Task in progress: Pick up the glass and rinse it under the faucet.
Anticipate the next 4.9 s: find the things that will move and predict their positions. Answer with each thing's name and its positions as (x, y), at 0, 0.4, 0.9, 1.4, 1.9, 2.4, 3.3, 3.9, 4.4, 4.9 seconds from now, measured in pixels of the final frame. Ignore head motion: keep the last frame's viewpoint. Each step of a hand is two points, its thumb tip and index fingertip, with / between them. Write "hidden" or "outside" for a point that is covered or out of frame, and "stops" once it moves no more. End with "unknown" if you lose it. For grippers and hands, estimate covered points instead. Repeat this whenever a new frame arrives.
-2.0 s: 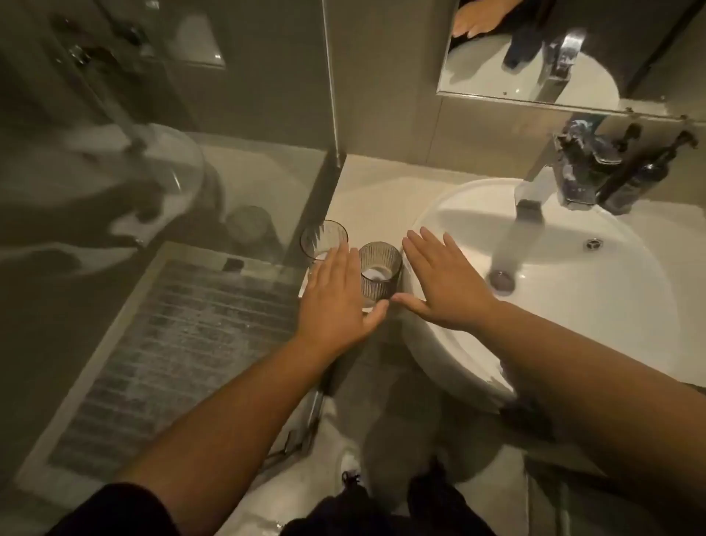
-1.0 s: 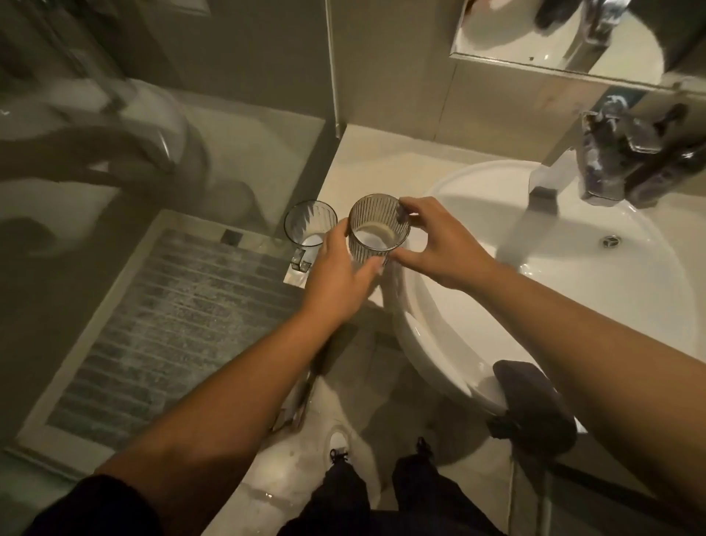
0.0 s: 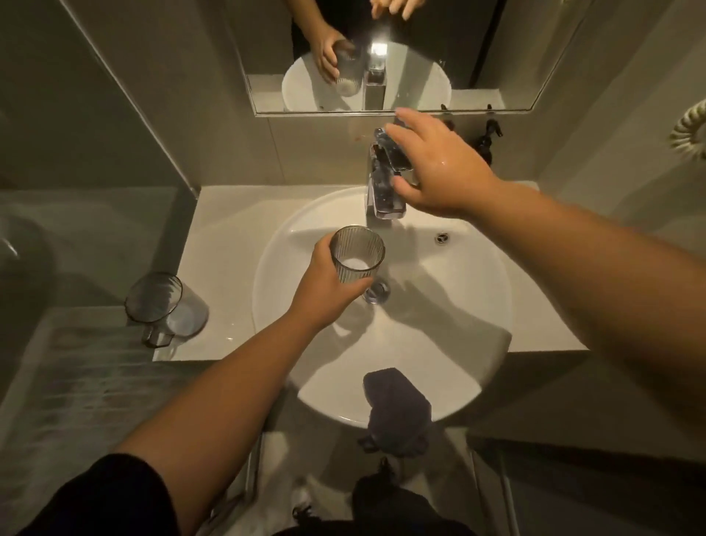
ribbed glass tumbler: (357, 254) (376, 246) (383, 243) (386, 251) (382, 248) (376, 259) (388, 273) (377, 273) (358, 268) (267, 239)
left hand: (373, 278)/(338, 233) (392, 265)/(356, 227) (399, 261)/(367, 222) (396, 273)/(368, 230) (393, 271)/(368, 226) (364, 236)/(379, 245) (396, 246)/(404, 264) (365, 251)/(382, 263) (352, 253)/(361, 258) (277, 267)/(241, 218)
right hand: (395, 177)/(392, 129) (395, 172)/(382, 156) (397, 140)/(368, 138) (375, 141)/(365, 136) (420, 251)/(406, 230) (378, 270)/(373, 262) (380, 287)/(384, 253) (397, 174)/(385, 135) (390, 251)/(389, 247) (276, 264)/(272, 210)

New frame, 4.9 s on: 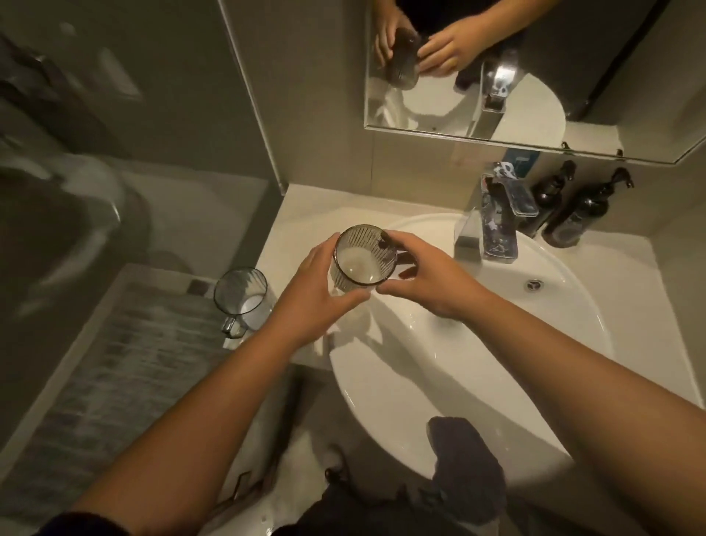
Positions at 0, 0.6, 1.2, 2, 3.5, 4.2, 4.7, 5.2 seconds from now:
ribbed glass tumbler: (363, 260) (312, 251) stops
clear glass mug with handle: (245, 301) (245, 301) (245, 301) (230, 307) (473, 283) (477, 284) (484, 288) (480, 301)
chrome faucet lever: (515, 192) (515, 192) (515, 192) (515, 192) (515, 171) stops
left hand: (368, 290)/(340, 232) (311, 270)/(293, 238) (282, 258)/(256, 225) (218, 327)/(227, 337) (449, 291)/(443, 310) (450, 294)/(448, 311) (459, 293)/(463, 310) (462, 278)/(449, 292)
right hand: (371, 289)/(375, 231) (326, 264)/(325, 233) (326, 256)/(319, 223) (277, 318)/(277, 297) (502, 178)/(522, 184) (539, 223)/(546, 197) (471, 317)/(483, 262) (474, 287)/(461, 276)

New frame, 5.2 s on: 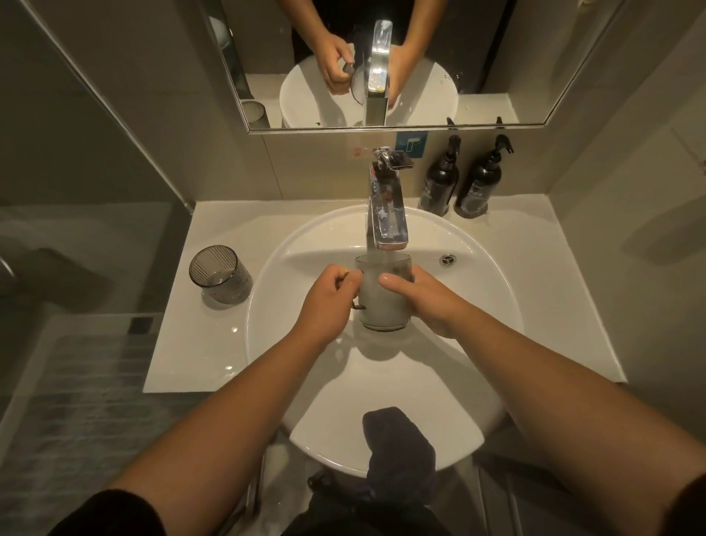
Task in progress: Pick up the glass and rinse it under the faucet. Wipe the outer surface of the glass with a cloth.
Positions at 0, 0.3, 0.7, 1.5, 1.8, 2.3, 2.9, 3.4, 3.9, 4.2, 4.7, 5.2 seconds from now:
clear glass mug with handle: (384, 291) (389, 287) (381, 286) (378, 284) (379, 285) (353, 303) (302, 294) (204, 323) (196, 338) stops
dark purple cloth: (399, 455) (399, 455) (399, 455) (399, 455) (399, 455) (399, 455) (399, 455) (399, 455) (399, 455) (399, 455) (399, 455) (376, 451)
chrome faucet lever: (395, 158) (395, 158) (395, 158) (395, 158) (391, 160) (393, 176) stops
left hand: (361, 272)/(355, 287) (366, 281)/(353, 264) (367, 269)/(365, 269) (374, 272)/(387, 278) (373, 272)/(384, 277) (346, 279)/(358, 288) (322, 325)/(269, 260) (206, 357)/(157, 315) (195, 370)/(162, 336) (190, 370)/(161, 337) (235, 393)/(235, 363) (312, 415)/(304, 422)
right hand: (376, 278)/(366, 268) (386, 266)/(377, 274) (385, 262)/(383, 276) (431, 211)/(430, 182) (415, 199)/(384, 159) (436, 239)/(424, 219) (302, 310)/(304, 294) (207, 365)/(211, 291) (199, 372)/(196, 305) (203, 369)/(204, 294) (292, 366)/(291, 338) (359, 510)/(378, 434)

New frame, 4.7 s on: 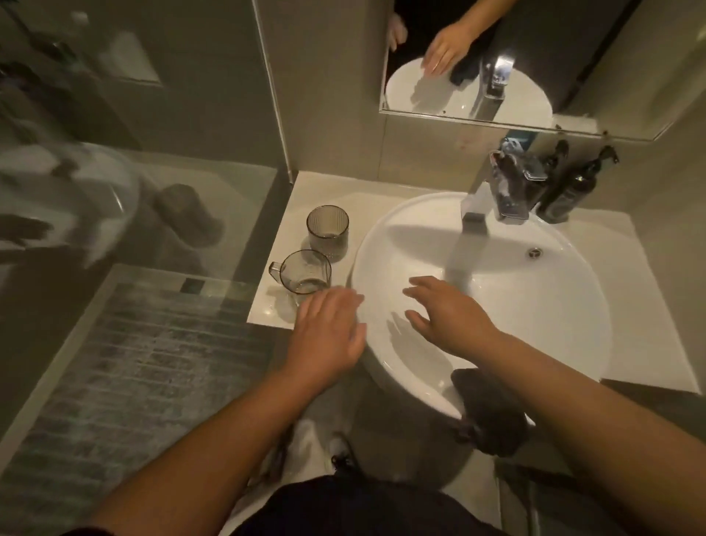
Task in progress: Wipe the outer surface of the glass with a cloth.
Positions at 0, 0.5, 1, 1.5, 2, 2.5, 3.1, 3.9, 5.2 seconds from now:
clear glass mug with handle: (306, 277) (306, 277) (306, 277) (306, 277) (311, 281) (318, 288) (336, 254) (421, 202) (488, 200)
dark purple cloth: (491, 411) (466, 405) (468, 407) (397, 322) (311, 284) (318, 307) (337, 291) (424, 247) (508, 237)
left hand: (359, 324)/(356, 300) (414, 360)/(398, 369) (416, 362)/(409, 358) (267, 301)/(253, 277) (285, 277)/(280, 264) (301, 297)/(296, 304) (307, 269)/(299, 281) (408, 221)/(396, 235) (483, 141)/(476, 113)
right hand: (405, 312)/(402, 290) (463, 442)/(475, 386) (485, 435)/(488, 437) (392, 331)/(385, 300) (313, 294)/(302, 277) (318, 319)/(311, 292) (331, 302)/(320, 277) (424, 239)/(424, 244) (527, 232)/(492, 180)

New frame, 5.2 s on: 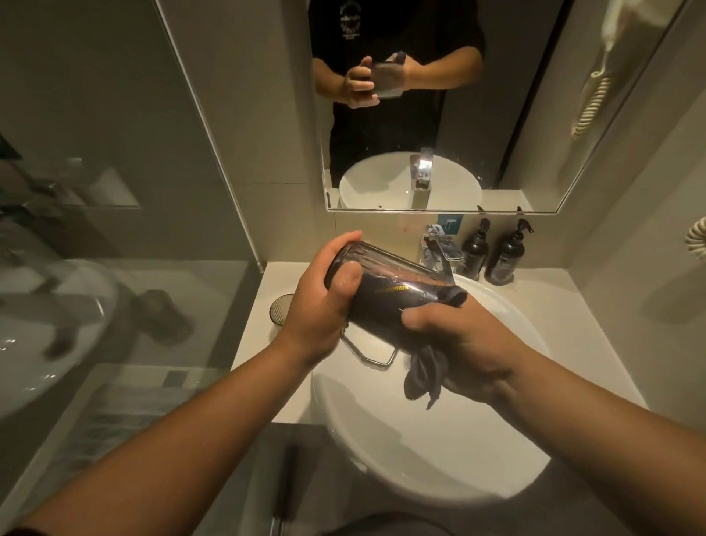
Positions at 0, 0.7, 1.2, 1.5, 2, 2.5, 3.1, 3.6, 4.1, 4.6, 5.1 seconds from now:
clear glass mug with handle: (388, 296) (387, 298) (390, 299) (396, 306) (394, 300) (398, 306) (397, 296) (411, 295) (404, 299) (410, 289) (414, 326)
dark purple cloth: (406, 326) (400, 330) (396, 325) (403, 345) (406, 334) (414, 334) (397, 318) (425, 317) (407, 311) (428, 309) (427, 330)
left hand: (363, 259)/(365, 233) (354, 253)/(376, 252) (363, 240)/(389, 243) (364, 253)/(385, 254) (363, 239)/(388, 241) (355, 248)/(385, 248) (375, 227)/(396, 247) (368, 250)/(402, 235) (385, 239)/(407, 256) (376, 243)/(406, 241) (441, 273)/(450, 303)
right hand: (403, 328)/(370, 290) (382, 339)/(346, 309) (412, 345)/(366, 325) (398, 352)/(338, 320) (411, 351)/(366, 324) (398, 354)/(357, 292) (408, 349)/(347, 322) (417, 331)/(381, 277) (415, 345)/(354, 310) (420, 308)/(389, 262) (442, 334)/(406, 318)

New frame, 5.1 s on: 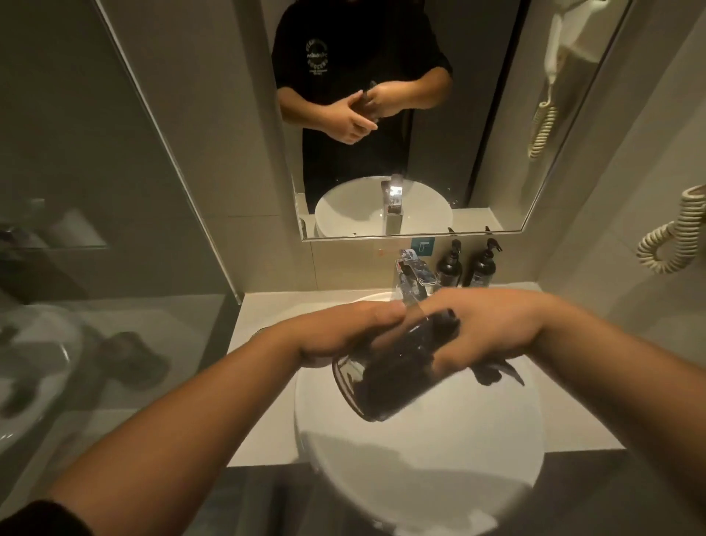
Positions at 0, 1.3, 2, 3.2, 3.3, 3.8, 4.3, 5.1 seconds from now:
clear glass mug with handle: (390, 361) (357, 290) (361, 282) (378, 279) (384, 279) (380, 261) (395, 270) (374, 246)
dark purple cloth: (402, 367) (368, 283) (381, 260) (402, 248) (415, 233) (423, 234) (411, 237) (406, 226)
left hand: (412, 307)/(424, 334) (324, 252)/(377, 261) (334, 245)/(390, 254) (357, 247)/(401, 254) (357, 246)/(405, 255) (350, 241)/(399, 247) (382, 218)/(416, 223) (343, 210)/(409, 217)
right hand: (417, 370)/(380, 357) (373, 319)/(366, 267) (385, 285)/(386, 230) (408, 267)/(406, 220) (420, 248)/(422, 203) (422, 251)/(437, 198) (419, 270)/(423, 216) (412, 261)/(418, 200)

